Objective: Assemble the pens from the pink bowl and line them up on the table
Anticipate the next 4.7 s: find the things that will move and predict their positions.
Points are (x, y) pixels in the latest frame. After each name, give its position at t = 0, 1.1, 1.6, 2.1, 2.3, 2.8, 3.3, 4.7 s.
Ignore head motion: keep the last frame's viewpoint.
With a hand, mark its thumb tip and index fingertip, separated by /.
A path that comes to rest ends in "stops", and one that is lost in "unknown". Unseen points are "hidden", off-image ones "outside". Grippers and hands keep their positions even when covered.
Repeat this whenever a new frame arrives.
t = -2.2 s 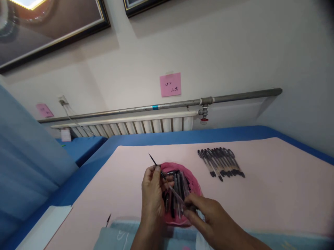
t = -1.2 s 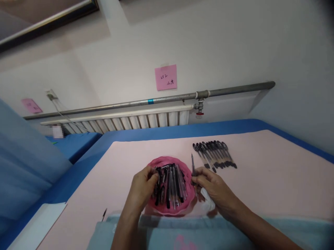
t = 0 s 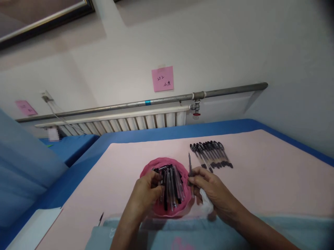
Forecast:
clear pen barrel: (192, 178) (199, 172) (199, 173) (198, 172) (199, 173) (198, 173) (198, 172) (192, 183)
thin black ink refill: (190, 166) (208, 168) (207, 167) (208, 168) (208, 168) (207, 167) (206, 167) (192, 169)
small black pen end plug: hidden (179, 182) (182, 185) (181, 182) (180, 182) (181, 183) (182, 183) (193, 202)
right hand: (189, 177)/(191, 178) (195, 172)/(197, 170) (194, 172)/(198, 170) (193, 170)/(195, 173) (193, 170)/(195, 173) (193, 170)/(195, 173) (192, 170)/(194, 172) (187, 175)/(194, 182)

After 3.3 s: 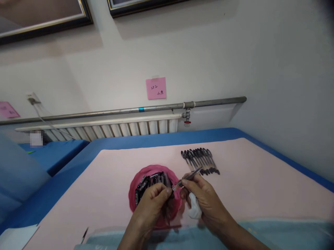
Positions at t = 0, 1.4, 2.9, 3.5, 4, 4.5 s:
clear pen barrel: (187, 179) (182, 190) (170, 208) (177, 200) (184, 190) (183, 190)
thin black ink refill: (194, 174) (182, 176) hidden hidden hidden hidden
crumpled white tissue: (194, 207) (191, 213) (190, 243) (193, 233) (194, 211) (194, 212)
small black pen end plug: (172, 190) (182, 210) hidden hidden (189, 208) (189, 209)
black pen grip sleeve: hidden hidden (158, 190) (170, 188) (177, 171) (177, 171)
left hand: (174, 186)/(170, 198) (160, 210)/(157, 210) (160, 185)/(158, 184) (157, 182)/(156, 180) (140, 183)/(143, 183) (142, 185)/(148, 184)
right hand: (181, 177)/(183, 180) (177, 182)/(184, 189) (167, 211)/(171, 219) (171, 196)/(175, 202) (178, 180)/(183, 190) (178, 181)/(182, 191)

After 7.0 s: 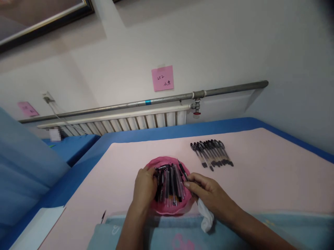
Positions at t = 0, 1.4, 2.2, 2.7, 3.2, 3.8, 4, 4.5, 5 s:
clear pen barrel: (190, 183) (186, 196) (185, 193) (184, 191) (183, 193) (183, 194) (183, 193) (183, 195) (192, 181)
crumpled white tissue: (206, 217) (208, 232) (201, 230) (208, 229) (202, 231) (203, 231) (201, 230) (202, 232) (206, 208)
black pen grip sleeve: (182, 169) hidden hidden (177, 177) (175, 182) (175, 183) (175, 182) (175, 183) (185, 166)
left hand: (153, 177)/(158, 174) (167, 172)/(164, 171) (174, 171)/(171, 174) (169, 166)/(173, 167) (170, 167)/(172, 170) (172, 169)/(170, 171) (171, 167)/(172, 170) (173, 170)/(172, 173) (161, 164)/(160, 168)
right hand: (185, 182)/(189, 189) (181, 200)/(187, 205) (181, 195)/(185, 201) (179, 187)/(186, 199) (179, 192)/(184, 202) (180, 192)/(185, 202) (180, 192)/(185, 202) (179, 194)/(184, 204) (186, 176)/(189, 185)

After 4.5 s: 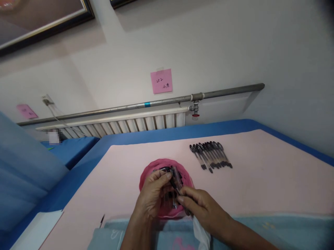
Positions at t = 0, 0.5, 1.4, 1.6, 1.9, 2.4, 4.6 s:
clear pen barrel: (183, 197) (191, 183) (190, 182) (191, 182) (184, 199) (182, 197) (220, 162)
crumpled white tissue: (201, 235) (206, 211) (204, 209) (204, 210) (204, 236) (204, 237) (218, 177)
black and clear pen cap: hidden hidden hidden hidden (155, 168) (161, 173) hidden
black pen grip sleeve: (175, 185) (184, 168) (184, 167) (183, 167) hidden hidden hidden
left hand: (172, 172)/(171, 175) (160, 167)/(160, 170) (159, 180)/(158, 180) (157, 178)/(158, 175) (158, 168)/(156, 167) (163, 172)/(160, 172) (154, 174)/(155, 175)
right hand: (178, 196)/(184, 206) (185, 178)/(188, 188) (186, 177)/(189, 186) (186, 178)/(190, 188) (179, 197)/(181, 207) (178, 199)/(183, 209) (212, 158)/(208, 156)

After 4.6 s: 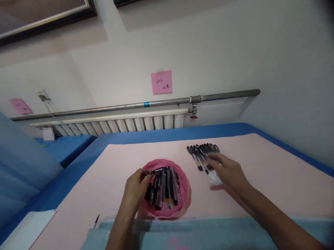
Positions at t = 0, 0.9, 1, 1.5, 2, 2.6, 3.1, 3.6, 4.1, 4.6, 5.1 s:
crumpled white tissue: (214, 178) (196, 216) (192, 213) (189, 213) (189, 225) (188, 227) (192, 227) (189, 229) (189, 224) (193, 215) (192, 218)
clear pen barrel: hidden hidden hidden (177, 183) (179, 191) (172, 194) (171, 197) (172, 196) (176, 190) (181, 185) (179, 185)
thin black ink refill: hidden hidden (155, 171) (158, 170) (146, 167) (145, 166) (145, 166) (145, 168) (159, 167) (180, 159) (180, 174)
left hand: (151, 174)/(152, 175) (157, 185)/(155, 186) (156, 182)/(156, 183) (160, 179)/(160, 182) (149, 165)/(147, 168) (148, 162)/(145, 167) (148, 163)/(147, 167) (148, 164)/(147, 168) (159, 169)/(162, 171) (151, 185)/(155, 187) (154, 190)/(157, 192)
right hand: (209, 159)/(205, 158) (183, 186)/(179, 187) (180, 184)/(177, 187) (181, 185)/(173, 176) (174, 192)/(174, 198) (174, 195)/(172, 203) (174, 200)/(173, 206) (174, 199)/(171, 205) (175, 191)/(172, 195) (181, 187)/(179, 185) (181, 188)/(178, 186)

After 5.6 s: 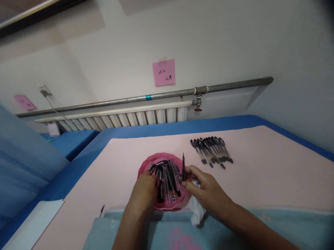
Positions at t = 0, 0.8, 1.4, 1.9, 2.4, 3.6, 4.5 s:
crumpled white tissue: (196, 210) (197, 211) (196, 212) (207, 209) (220, 215) (208, 199) (207, 196)
clear pen barrel: (184, 177) (183, 177) (182, 177) (188, 171) (197, 167) (197, 166) (195, 165)
thin black ink refill: (184, 167) (182, 167) (181, 167) (192, 160) (206, 160) (206, 160) (203, 159)
left hand: (157, 186)/(159, 185) (153, 194)/(161, 194) (154, 193)/(162, 190) (174, 180)/(168, 177) (178, 178)/(172, 180) (182, 173)/(177, 181) (184, 174)/(179, 185)
right hand: (185, 181)/(182, 179) (184, 182)/(181, 180) (185, 183)/(181, 182) (185, 176)/(187, 173) (192, 171)/(193, 166) (190, 167)/(193, 166) (189, 166)/(193, 165)

